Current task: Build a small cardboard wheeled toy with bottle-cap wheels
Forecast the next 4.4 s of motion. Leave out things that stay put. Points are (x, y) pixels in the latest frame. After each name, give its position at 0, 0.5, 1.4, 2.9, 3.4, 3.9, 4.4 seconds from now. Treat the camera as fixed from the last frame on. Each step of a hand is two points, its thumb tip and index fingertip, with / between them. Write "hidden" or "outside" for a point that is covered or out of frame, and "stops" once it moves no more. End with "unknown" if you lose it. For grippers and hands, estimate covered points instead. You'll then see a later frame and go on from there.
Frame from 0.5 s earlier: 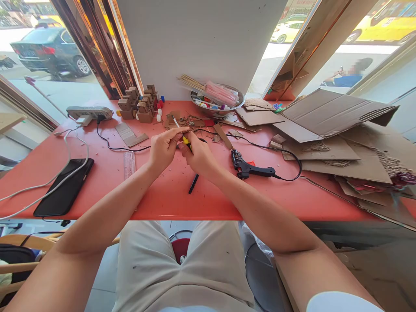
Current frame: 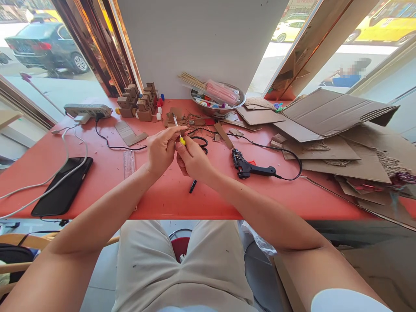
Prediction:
yellow and black screwdriver: (183, 140) (182, 138) (183, 137) (201, 128) (203, 127) (204, 126) (202, 130)
small folded cardboard piece: (177, 137) (177, 136) (177, 136) (186, 131) (192, 133) (185, 135) (188, 138)
left hand: (176, 129)/(187, 131) (175, 127)/(185, 129) (175, 126)/(185, 128) (186, 133)/(190, 119) (195, 143)/(201, 127) (182, 131)/(177, 116) (186, 141)/(189, 128)
right hand: (166, 140)/(171, 146) (173, 142)/(174, 140) (174, 141)/(177, 142) (178, 129)/(192, 127) (183, 132)/(193, 124) (191, 132)/(192, 129) (190, 139)/(190, 133)

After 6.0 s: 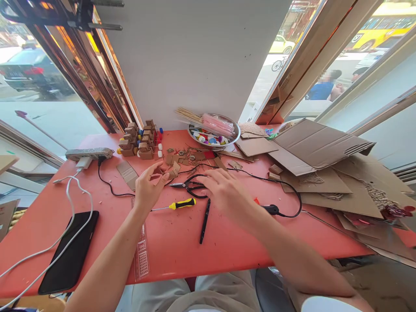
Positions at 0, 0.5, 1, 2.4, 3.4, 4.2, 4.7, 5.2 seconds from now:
small folded cardboard piece: (173, 172) (178, 174) (181, 175) (171, 199) (172, 205) (168, 207) (167, 206) (165, 207)
black scissors: (191, 185) (191, 185) (191, 185) (191, 185) (197, 176) (185, 197) stops
pink plastic straw: hidden hidden hidden (170, 186) (178, 199) (174, 207) (172, 208) (170, 209)
left hand: (168, 173)/(165, 164) (170, 177)/(169, 167) (173, 179)/(173, 167) (177, 179)/(179, 175) (184, 182)/(181, 193) (187, 187)/(179, 200) (187, 186)/(179, 201) (183, 185)/(176, 202)

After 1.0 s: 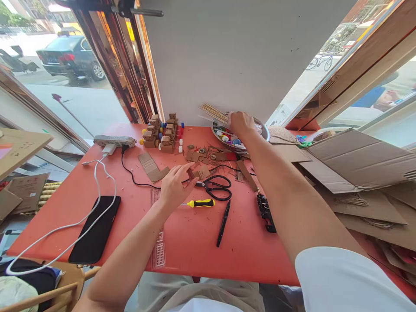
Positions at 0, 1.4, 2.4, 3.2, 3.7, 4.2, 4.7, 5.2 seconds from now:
small folded cardboard piece: (201, 173) (195, 197) (194, 204) (191, 205) (191, 205) (188, 205) (193, 203) (195, 194)
black scissors: (213, 186) (213, 186) (218, 176) (213, 199) (213, 199) (213, 200) (219, 189) (218, 178)
pink plastic straw: hidden (194, 184) (201, 199) (196, 207) (195, 207) (194, 208) (198, 202) (191, 194)
left hand: (192, 176)/(194, 164) (205, 179)/(203, 173) (212, 183)/(202, 192) (213, 189)/(201, 200) (213, 187)/(201, 200) (212, 186)/(197, 200) (212, 186)/(200, 197) (203, 172)/(195, 183)
right hand: (219, 120)/(219, 121) (211, 183)/(210, 183) (221, 182)/(217, 183) (200, 204)/(198, 204) (200, 206)/(200, 204) (197, 204)/(204, 204) (203, 185)/(212, 194) (199, 194)/(197, 186)

